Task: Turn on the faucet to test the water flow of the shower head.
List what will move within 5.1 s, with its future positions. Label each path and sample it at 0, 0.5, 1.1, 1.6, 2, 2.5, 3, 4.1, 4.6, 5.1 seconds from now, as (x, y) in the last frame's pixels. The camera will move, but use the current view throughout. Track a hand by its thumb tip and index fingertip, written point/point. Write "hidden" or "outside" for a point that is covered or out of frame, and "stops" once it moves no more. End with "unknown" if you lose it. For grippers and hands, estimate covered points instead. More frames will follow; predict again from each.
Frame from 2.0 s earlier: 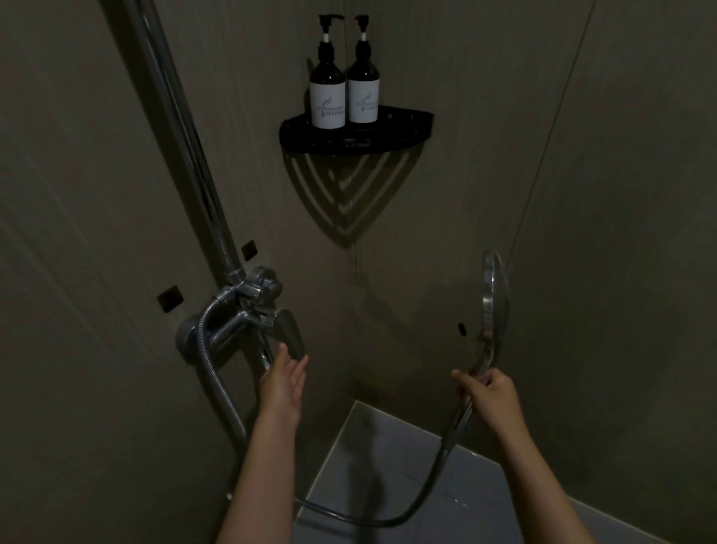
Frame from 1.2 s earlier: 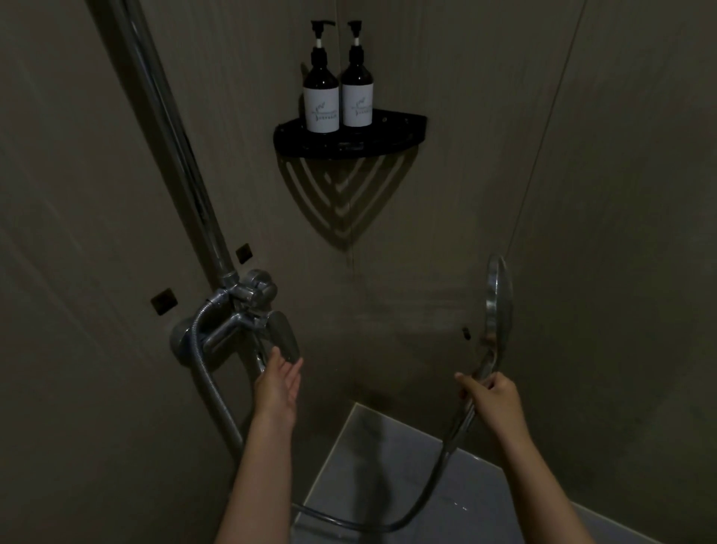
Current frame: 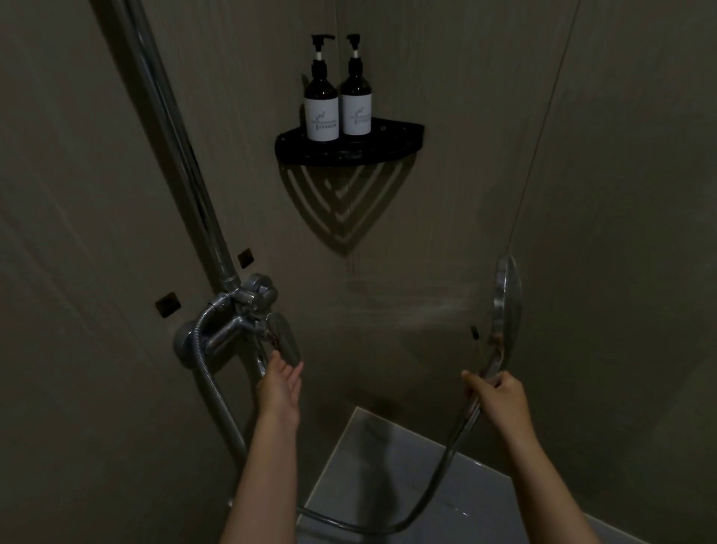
chrome handheld shower head: (504, 335) (521, 331) (536, 327) (535, 320) (538, 313) (539, 314) (539, 320) (458, 317) (451, 311) (473, 306)
white toothbrush with dark bristles: (479, 354) (496, 348) (509, 348) (508, 343) (505, 335) (498, 338) (494, 341) (425, 341) (426, 336) (449, 327)
left hand: (277, 353)/(283, 359) (287, 356)/(287, 361) (299, 364)/(291, 358) (300, 360)/(294, 358) (301, 365)/(293, 360) (300, 362)/(294, 361) (297, 365)/(291, 362) (286, 365)/(288, 366) stops
right hand: (462, 372)/(476, 390) (478, 368)/(496, 384) (491, 367)/(502, 380) (491, 361)/(501, 371) (488, 357)/(493, 363) (482, 365)/(487, 367) (480, 367)/(484, 376) (420, 367)/(426, 372) (418, 358)/(421, 363) (439, 351)/(441, 355)

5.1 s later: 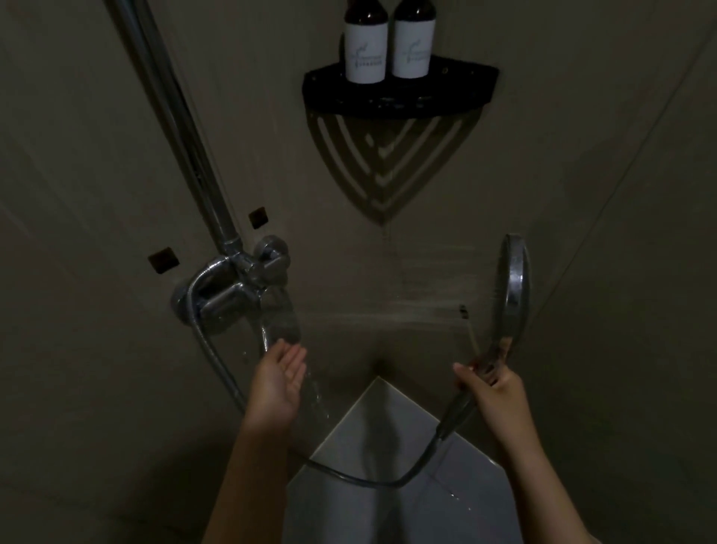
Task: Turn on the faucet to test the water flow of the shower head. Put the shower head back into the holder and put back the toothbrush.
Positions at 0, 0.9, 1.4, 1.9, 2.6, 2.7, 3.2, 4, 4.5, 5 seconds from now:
chrome handheld shower head: (510, 321) (551, 360) (526, 343) (491, 341) (488, 336) (491, 338) (541, 358) (454, 19) outside hidden
white toothbrush with dark bristles: (473, 340) (518, 377) (499, 364) (472, 359) (466, 358) (469, 357) (514, 363) outside outside hidden
left hand: (282, 343)/(289, 341) (277, 342)/(294, 341) (265, 339)/(283, 343) (261, 346)/(272, 341) (383, 389)/(387, 366) (421, 413)/(425, 384) (497, 450)/(512, 420) (465, 189)/(469, 153) outside outside
right hand: (454, 366)/(456, 371) (492, 395)/(500, 409) (473, 379)/(479, 395) (446, 381)/(456, 394) (444, 395)/(452, 397) (448, 402)/(455, 400) (489, 417)/(495, 411) (441, 137)/(446, 143) outside unknown

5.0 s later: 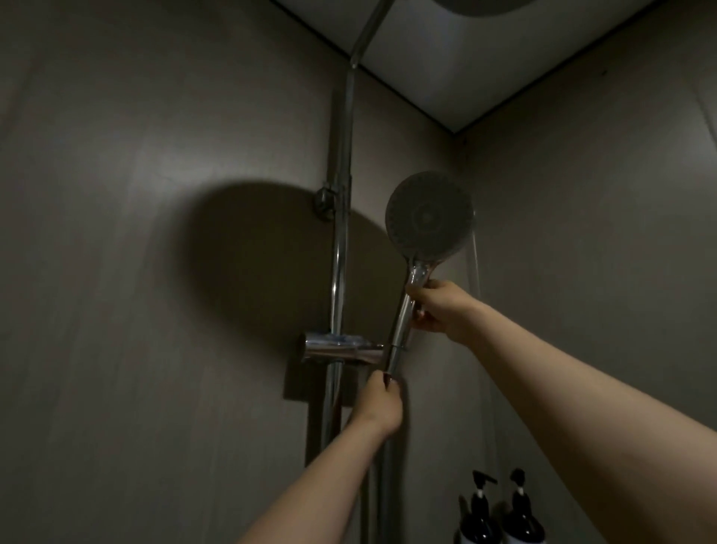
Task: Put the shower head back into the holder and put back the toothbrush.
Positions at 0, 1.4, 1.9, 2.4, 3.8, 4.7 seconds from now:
chrome handheld shower head: (422, 249) (414, 226) (421, 227) (411, 226) (388, 244) (393, 246)
left hand: (392, 378)/(399, 383) (377, 368)/(386, 372) (375, 368)/(382, 373) (378, 369)/(382, 366) (385, 374)/(366, 362) (405, 380)/(361, 364)
right hand: (403, 288)/(400, 292) (394, 248)/(396, 261) (399, 247)/(401, 259) (392, 247)/(393, 259) (375, 285)/(375, 296) (377, 291)/(371, 296)

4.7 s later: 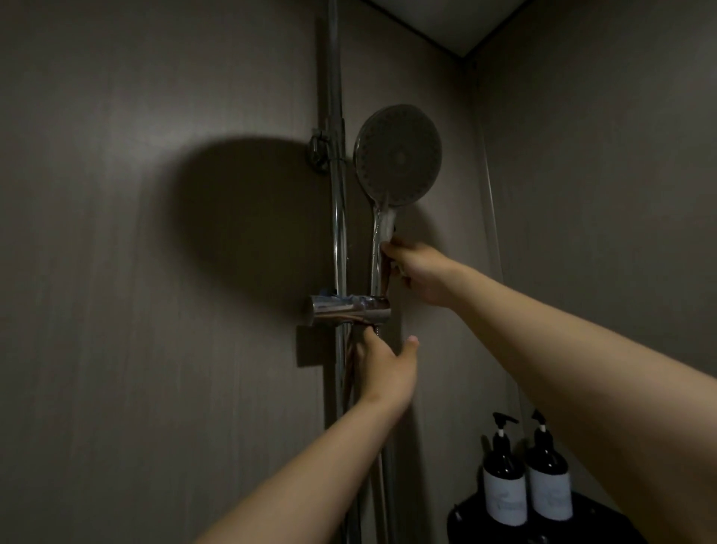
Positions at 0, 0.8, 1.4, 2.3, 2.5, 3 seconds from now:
chrome handheld shower head: (391, 193) (408, 198) hidden hidden hidden hidden
white toothbrush with dark bristles: hidden (551, 357) outside outside outside outside
left hand: (414, 332)/(371, 319) (535, 384)/(570, 397) outside outside (689, 532)/outside outside
right hand: (381, 244)/(375, 250) (555, 379)/(542, 382) outside outside outside outside

